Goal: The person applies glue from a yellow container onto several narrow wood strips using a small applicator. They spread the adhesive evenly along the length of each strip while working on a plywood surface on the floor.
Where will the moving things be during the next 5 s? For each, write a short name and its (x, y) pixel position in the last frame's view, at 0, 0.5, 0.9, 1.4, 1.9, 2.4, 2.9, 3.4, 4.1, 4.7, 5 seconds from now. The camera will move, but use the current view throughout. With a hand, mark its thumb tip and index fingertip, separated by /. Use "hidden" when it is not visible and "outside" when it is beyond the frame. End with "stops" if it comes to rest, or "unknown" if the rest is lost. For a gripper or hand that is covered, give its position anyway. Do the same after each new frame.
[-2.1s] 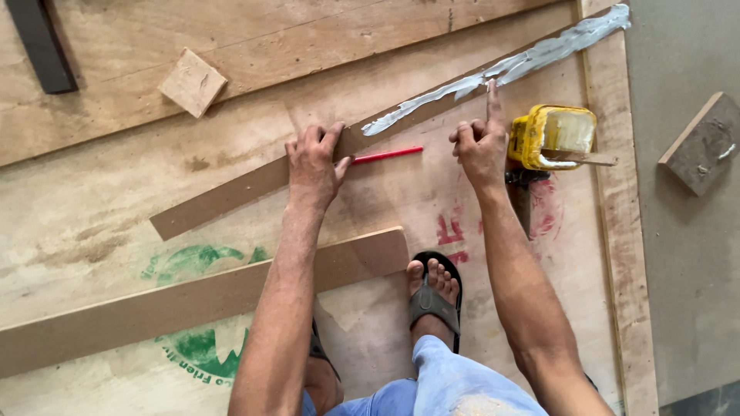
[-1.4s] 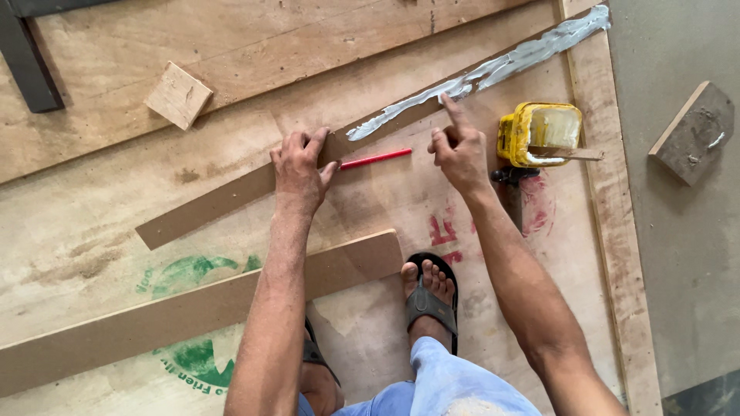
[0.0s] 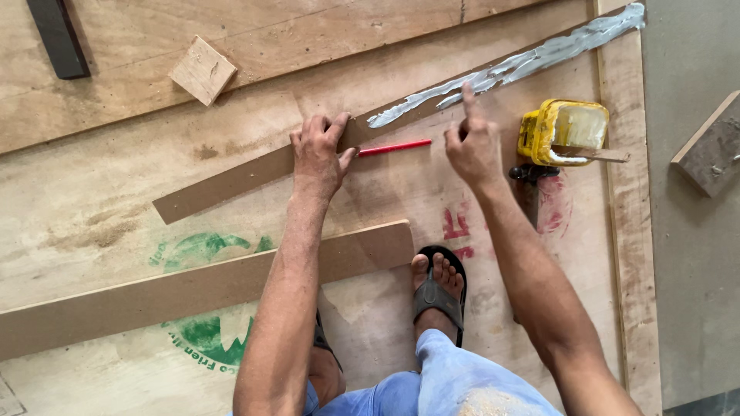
right hand: (456, 123)/(472, 76) (416, 154)/(433, 107) (406, 150)/(419, 93) (392, 160)/(401, 110) (407, 158)/(429, 108) (432, 137)/(454, 87) (488, 112)/(525, 64) (498, 100)/(535, 49) (414, 152)/(434, 97) (396, 158)/(395, 116) (398, 149)/(407, 95)

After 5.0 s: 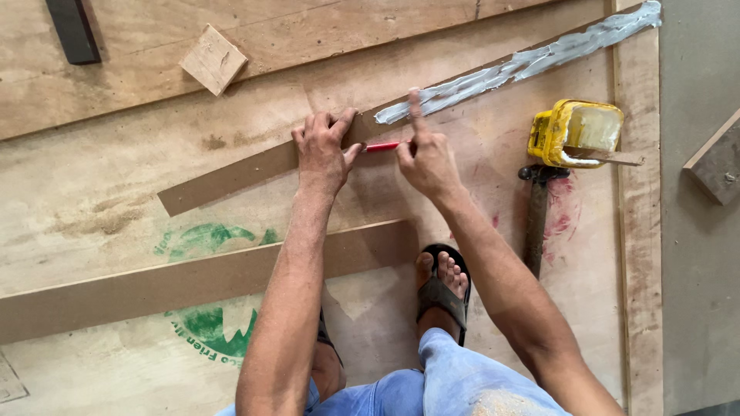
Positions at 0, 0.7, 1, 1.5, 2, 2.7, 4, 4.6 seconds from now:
narrow wood strip with glue: (405, 109) (406, 106) (406, 108) (405, 110) (406, 103) (485, 79) (491, 77) (487, 82)
flat glue applicator stick: (604, 155) (604, 155) (604, 155) (604, 155) (604, 155) (604, 155) (604, 155) (632, 164)
left hand: (361, 150)/(353, 110) (359, 149)/(351, 111) (361, 150)/(352, 110) (361, 147)/(353, 108) (371, 143)/(362, 103) (449, 116)/(447, 72) (456, 120)/(455, 71) (574, 177)/(582, 102)
right hand: (410, 146)/(421, 91) (379, 169)/(385, 114) (398, 161)/(419, 110) (380, 161)/(378, 132) (461, 148)/(473, 105) (512, 195)/(528, 155) (663, 167)/(730, 146) (661, 168)/(705, 134)

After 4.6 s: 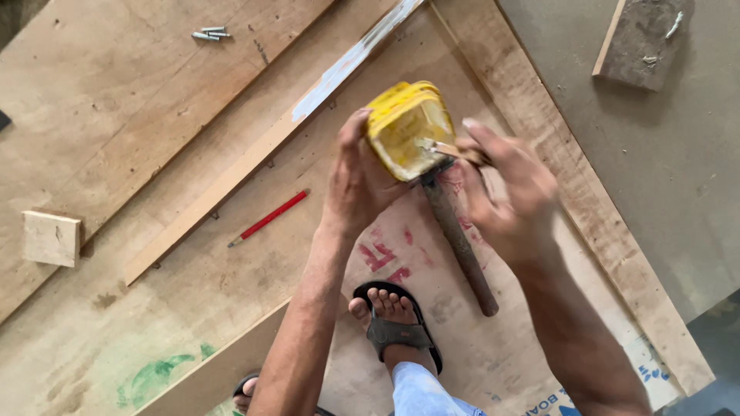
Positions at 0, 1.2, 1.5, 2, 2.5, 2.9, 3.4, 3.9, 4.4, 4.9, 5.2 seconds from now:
narrow wood strip with glue: (310, 102) (310, 102) (310, 102) (310, 102) (310, 102) (310, 102) (310, 102) (310, 102) (310, 102) (291, 80) (291, 85)
yellow glue tub: (409, 131) (377, 170) (375, 164) (379, 164) (377, 168) (374, 165) (370, 165) (371, 165) (345, 178) stops
flat glue applicator stick: (457, 151) (388, 156) (387, 168) (384, 186) (380, 162) (393, 151) (407, 169) (389, 170) (357, 176) (258, 155) (262, 153)
left hand: (417, 176)/(364, 117) (405, 208)/(331, 166) (402, 201)/(336, 162) (407, 201)/(339, 161) (408, 204)/(337, 166) (406, 200)/(334, 164) (404, 199)/(331, 163) (408, 202)/(335, 165) (205, 274)/(181, 230) (207, 214)/(179, 185) (205, 214)/(186, 184)
right hand: (464, 165)/(476, 126) (399, 175)/(385, 154) (370, 166)/(362, 150) (378, 188)/(353, 160) (389, 177)/(377, 158) (393, 162)/(392, 152) (387, 164)/(387, 154) (383, 164)/(376, 151) (384, 222)/(373, 184) (254, 172)/(238, 141) (248, 157)/(233, 136)

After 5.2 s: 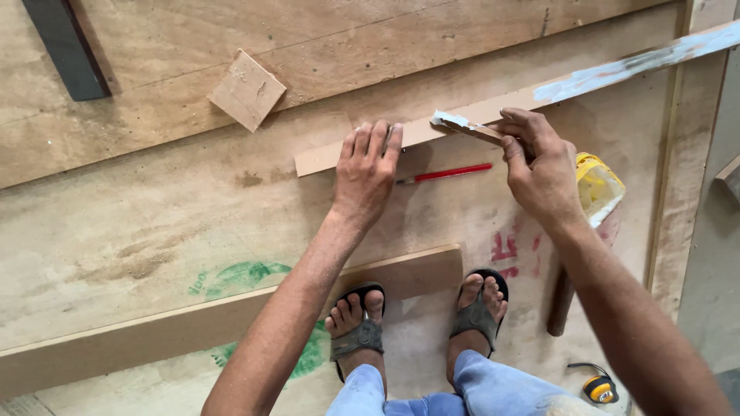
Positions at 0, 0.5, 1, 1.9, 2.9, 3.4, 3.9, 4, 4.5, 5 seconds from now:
narrow wood strip with glue: (555, 90) (554, 92) (559, 90) (539, 96) (535, 99) (550, 98) (531, 104) stops
flat glue applicator stick: (476, 131) (485, 131) (506, 122) (400, 139) (420, 133) (453, 106) (401, 127) (385, 137) (339, 170) (341, 171)
left hand: (383, 158)/(394, 123) (384, 155)/(393, 124) (384, 156)/(393, 124) (338, 162)/(330, 150) (340, 163)/(332, 147) (347, 165)/(332, 139) (274, 154)/(249, 156) (266, 158)/(268, 178) (284, 169)/(291, 170) (285, 168)/(286, 167)
right hand: (508, 136)/(507, 110) (514, 134)/(506, 109) (533, 135)/(528, 89) (439, 145)/(405, 119) (459, 141)/(418, 120) (496, 128)/(462, 96) (434, 153)/(416, 116) (415, 159)/(395, 122) (364, 191)/(341, 164) (365, 184)/(341, 165)

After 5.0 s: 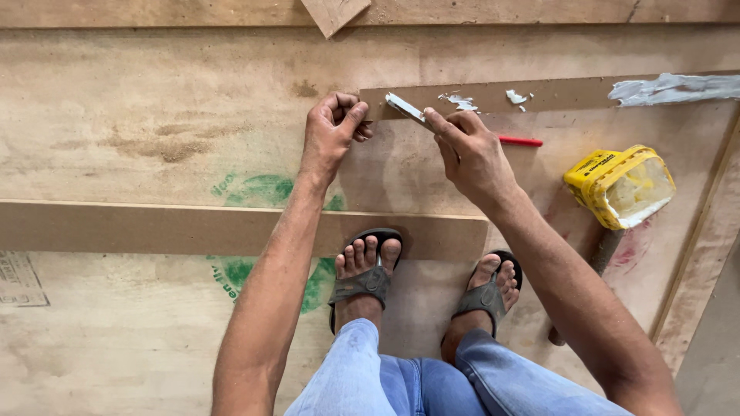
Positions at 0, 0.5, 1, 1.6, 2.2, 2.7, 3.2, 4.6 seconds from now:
narrow wood strip with glue: (624, 91) (625, 104) (617, 104) (624, 98) (632, 100) (685, 96) stops
yellow glue tub: (621, 187) (621, 187) (621, 187) (621, 187) (621, 187) (621, 187) (642, 209) (649, 172)
flat glue applicator stick: (421, 118) (429, 111) (437, 116) (447, 122) (461, 126) outside outside (643, 197)
left hand: (363, 105)/(361, 106) (367, 108)/(363, 110) (368, 109)/(362, 111) (364, 106)/(362, 109) (367, 104)/(365, 108) (392, 97)/(377, 98) (605, 198)/(656, 168) (601, 169)/(689, 119)
right hand: (438, 138)/(425, 110) (451, 118)/(446, 102) (436, 127)/(455, 108) (465, 148)/(458, 120) (474, 150)/(465, 125) outside outside (642, 245)/(664, 189)

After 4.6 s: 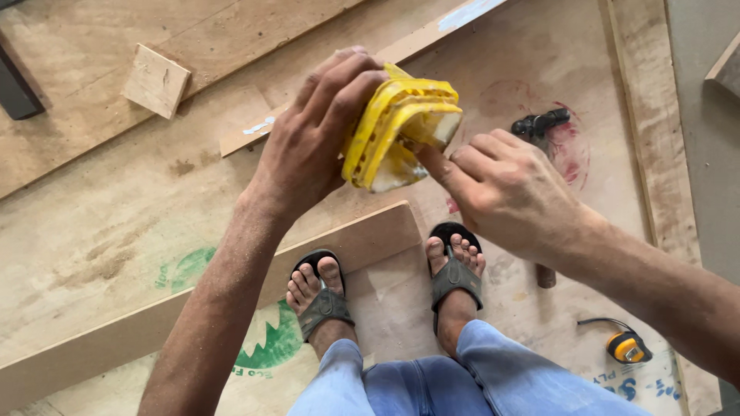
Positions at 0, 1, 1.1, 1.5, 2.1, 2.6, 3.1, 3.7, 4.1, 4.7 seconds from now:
narrow wood strip with glue: (454, 20) (454, 20) (454, 20) (454, 20) (454, 20) (412, 27) (412, 28) (419, 32) (422, 24) (417, 15)
yellow glue tub: (399, 129) (338, 111) (330, 110) (271, 88) (105, 181) stops
flat glue applicator stick: (421, 150) (372, 174) (372, 176) (407, 188) (334, 82) (306, 117) (307, 119) (249, 118) (114, 171) (105, 181)
left hand: (388, 138)/(379, 75) (351, 124)/(285, 105) (341, 115)/(274, 100) (296, 97)/(192, 80) (168, 195)/(108, 217) (215, 139)/(235, 154) (214, 145)/(228, 159) (224, 147)/(244, 153) (221, 151)/(237, 150) (209, 142)/(227, 145)
right hand: (460, 190)/(421, 138) (415, 207)/(396, 170) (414, 208)/(399, 177) (450, 200)/(429, 177) (329, 79)/(332, 79) (292, 118)/(287, 116) (300, 136)/(271, 120) (225, 142)/(196, 110) (94, 204)/(40, 165) (261, 168)/(252, 121)

